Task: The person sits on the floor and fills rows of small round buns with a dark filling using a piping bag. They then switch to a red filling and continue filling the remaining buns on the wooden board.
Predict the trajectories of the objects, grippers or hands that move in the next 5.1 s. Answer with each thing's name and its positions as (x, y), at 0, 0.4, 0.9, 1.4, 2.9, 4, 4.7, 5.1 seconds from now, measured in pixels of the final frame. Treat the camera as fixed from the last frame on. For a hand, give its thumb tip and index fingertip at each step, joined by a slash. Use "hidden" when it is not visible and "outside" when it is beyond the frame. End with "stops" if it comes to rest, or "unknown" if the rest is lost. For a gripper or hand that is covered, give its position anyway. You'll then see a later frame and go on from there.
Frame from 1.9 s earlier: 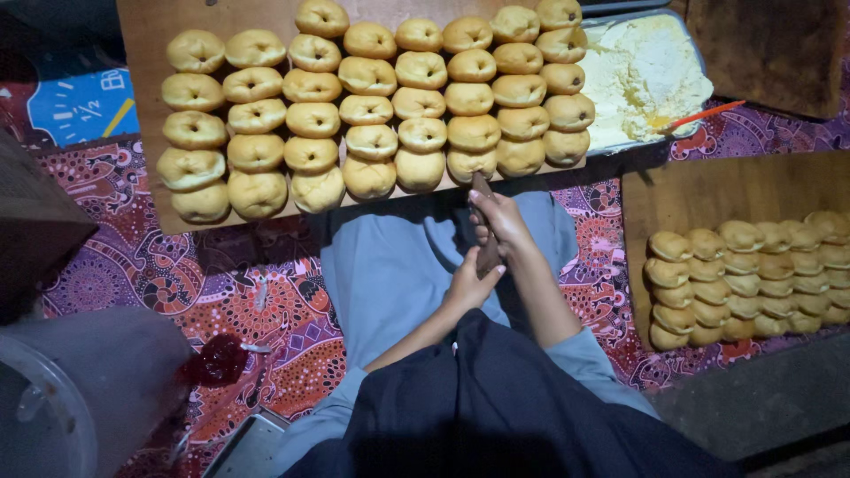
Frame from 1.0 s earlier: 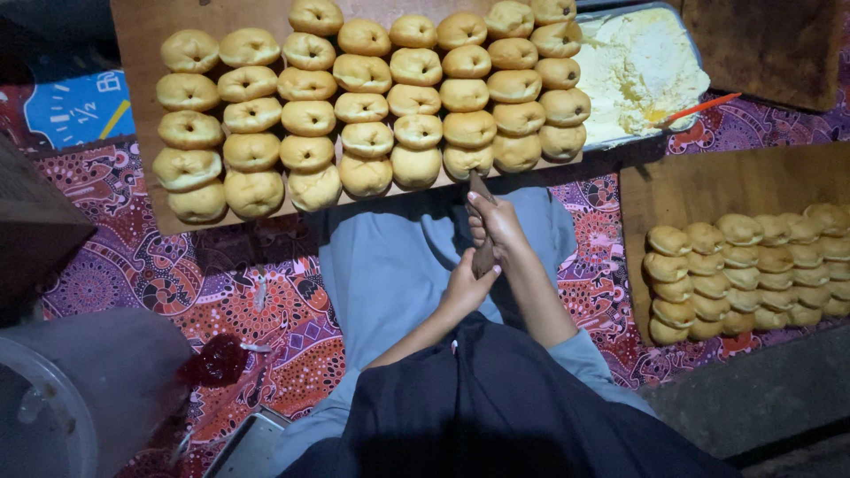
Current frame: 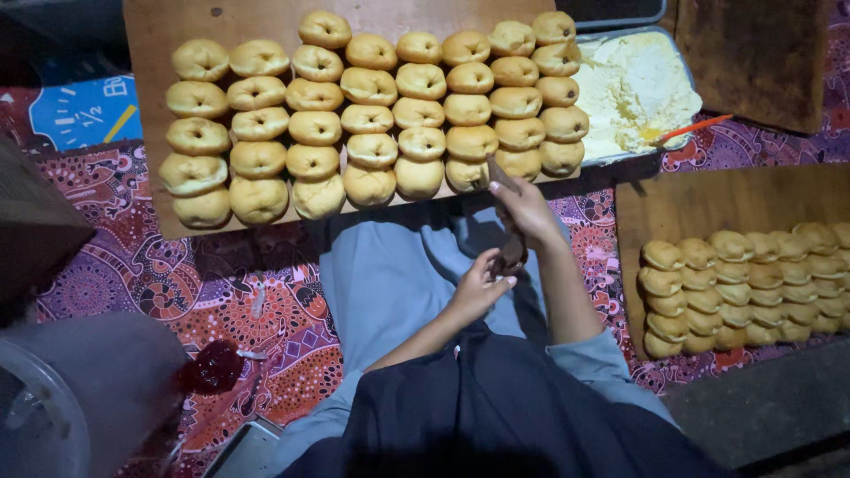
piping bag of dark chocolate filling: (511, 219) (524, 188) (510, 170) (519, 174) (519, 166) (539, 194) (534, 148) (519, 141)
left hand: (513, 280)/(501, 249) (425, 256)/(421, 238) (375, 264)/(371, 255) (385, 260)/(379, 253) (384, 266)/(380, 260) (370, 275)/(365, 270) (384, 273)/(381, 266) (386, 272)/(383, 267)
right hand: (494, 186)/(493, 193) (495, 178)/(501, 183) (476, 168)/(500, 164) (488, 173)/(504, 165) (495, 171)/(506, 163) (512, 189)/(502, 175) (503, 149)/(514, 150) (486, 141)/(493, 135)

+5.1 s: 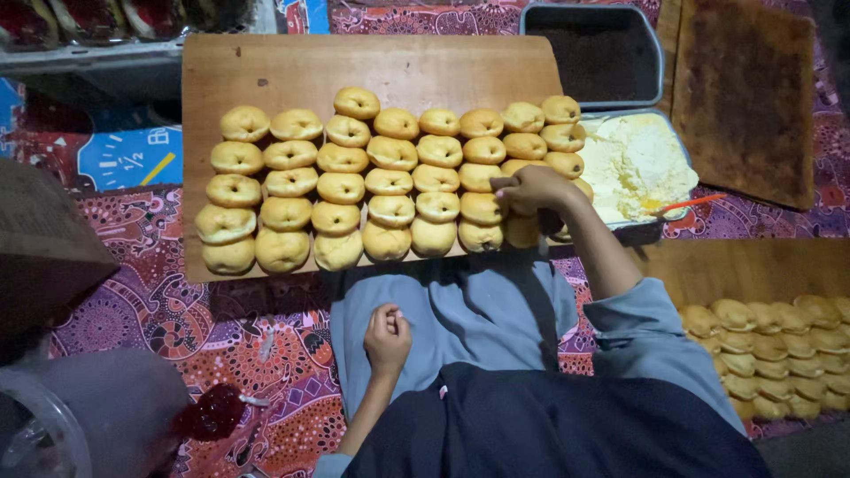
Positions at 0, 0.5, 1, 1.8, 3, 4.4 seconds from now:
piping bag of dark chocolate filling: (529, 197) (530, 198) (545, 178) (539, 170) (529, 149) (463, 303)
left hand: (397, 313)/(395, 308) (398, 312)/(396, 306) (399, 312)/(397, 305) (400, 312)/(397, 305) (403, 311)/(399, 304) (472, 349)/(464, 337)
right hand: (499, 195)/(505, 190) (505, 197)/(516, 196) (514, 174)/(525, 171) (509, 164)/(501, 160) (497, 131)/(507, 137) (453, 312)/(451, 287)

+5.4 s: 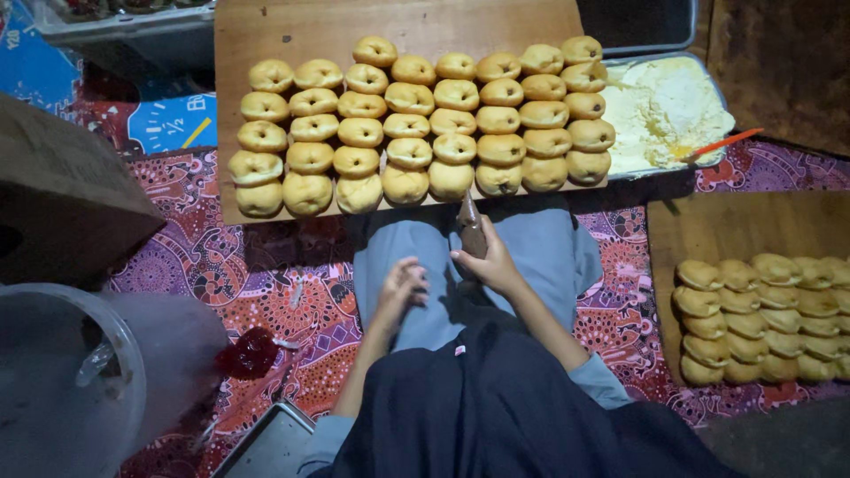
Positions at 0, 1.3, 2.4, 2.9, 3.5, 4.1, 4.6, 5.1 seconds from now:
piping bag of dark chocolate filling: (471, 236) (421, 237) (418, 243) (437, 227) (451, 183) (448, 186) (450, 151) (454, 140)
left hand: (417, 275)/(415, 262) (402, 222)/(408, 209) (399, 233)/(406, 220) (411, 233)/(418, 218) (388, 227)/(396, 214) (306, 211)/(320, 200) (285, 193)/(299, 183) (277, 205)/(290, 194)
right hand: (452, 254)/(465, 217) (406, 233)/(411, 220) (411, 231)/(409, 242) (425, 219)/(425, 225) (425, 173)/(433, 181) (434, 176)/(441, 196) (432, 144)/(446, 165) (419, 130)/(437, 143)

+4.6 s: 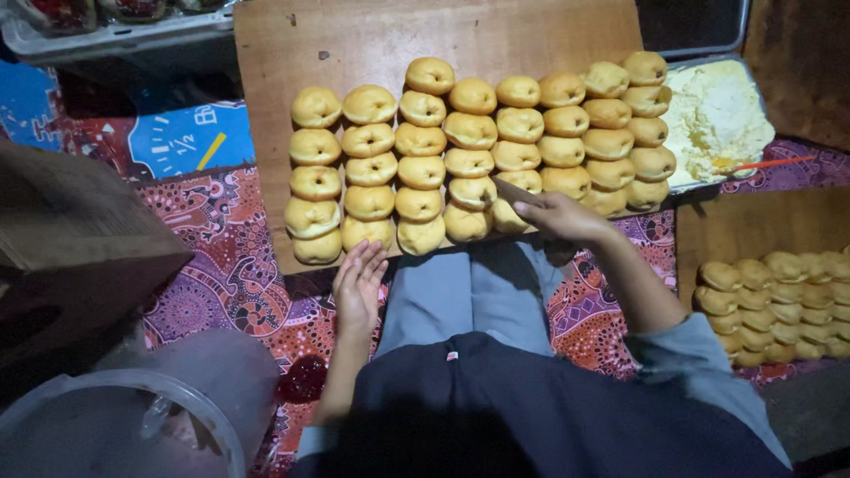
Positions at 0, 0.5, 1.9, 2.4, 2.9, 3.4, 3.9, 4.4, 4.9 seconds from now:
piping bag of dark chocolate filling: (537, 212) (530, 188) (538, 147) (530, 152) (525, 155) (544, 134) (534, 120) (526, 125) (537, 120)
small round golden bun: (429, 76) (429, 76) (429, 76) (429, 76) (441, 82) (474, 34) (485, 53) (484, 73) (483, 70)
left hand: (356, 259)/(365, 242) (347, 272)/(355, 252) (347, 274)/(354, 256) (358, 201)/(367, 187) (443, 100)/(452, 59) (480, 48)/(472, 16) (490, 62)/(483, 38) (481, 90)/(485, 54) (480, 87)/(485, 50)
right hand: (518, 207)/(529, 224) (493, 178)/(507, 186) (522, 147)/(522, 149) (502, 145)/(520, 146) (497, 144)/(497, 146) (519, 119)/(515, 116) (502, 93)/(494, 99) (495, 94)/(499, 109) (509, 95)/(500, 103)

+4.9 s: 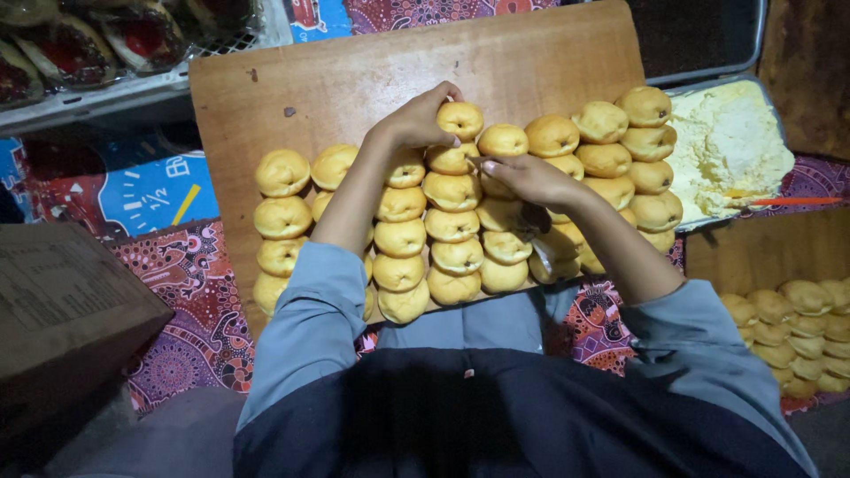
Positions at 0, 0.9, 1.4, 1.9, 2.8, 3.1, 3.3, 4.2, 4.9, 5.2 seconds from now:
piping bag of dark chocolate filling: (518, 189) (530, 173) (515, 151) (513, 154) (508, 145) (508, 146) (511, 149) (528, 362) (496, 425) (511, 450)
small round golden bun: (460, 119) (460, 111) (463, 118) (464, 117) (463, 117) (463, 117) (465, 115) (459, 93) stops
left hand: (456, 145)/(459, 102) (451, 136)/(446, 95) (455, 134)/(442, 115) (459, 135)/(446, 108) (459, 136)/(456, 103) (459, 136)/(457, 104) (457, 136)/(455, 104) (510, 391)/(516, 390) (485, 424)/(496, 422) (492, 460)/(496, 469)
right hand: (485, 165)/(477, 165) (526, 162)/(518, 171) (486, 141)/(500, 139) (478, 138)/(488, 137) (480, 122)/(484, 123) (476, 134)/(486, 128) (488, 132)/(496, 127) (573, 321)/(543, 298) (524, 472)/(472, 424) outside/(470, 427)

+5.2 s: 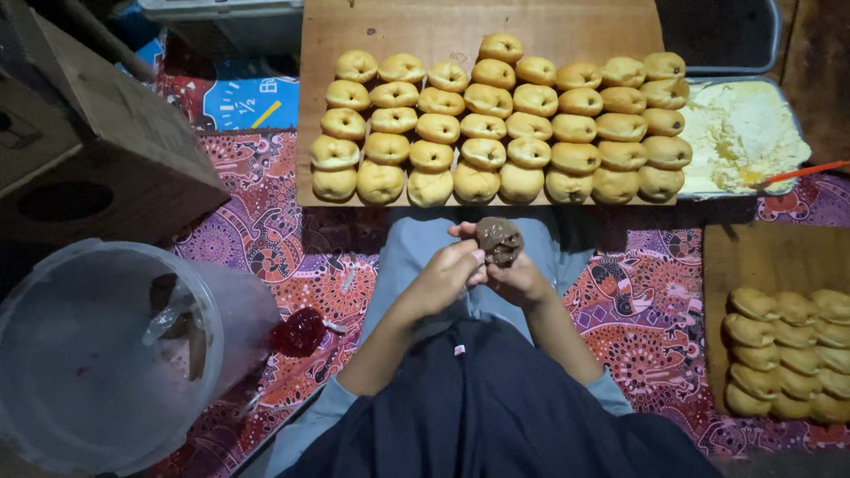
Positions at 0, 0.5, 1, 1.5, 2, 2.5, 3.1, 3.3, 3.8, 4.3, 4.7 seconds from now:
piping bag of dark chocolate filling: (498, 240) (517, 235) (500, 201) (466, 222) (475, 198) (475, 185) (424, 206) (407, 226) (382, 238) stops
left hand: (480, 252)/(482, 268) (487, 261)/(494, 271) (471, 251)/(474, 270) (460, 247)/(458, 269) (467, 255)/(466, 269) (464, 269)/(459, 283) (445, 308)/(444, 318) (425, 322)/(425, 330) (400, 325)/(400, 334) stops
right hand: (492, 269)/(465, 227) (495, 264)/(484, 226) (478, 222)/(474, 199) (491, 255)/(449, 239) (472, 215)/(471, 227) (462, 201)/(462, 213) (409, 211)/(411, 214) (386, 214)/(391, 208) (357, 217)/(366, 219) (362, 213)/(371, 221) (364, 211)/(372, 218)

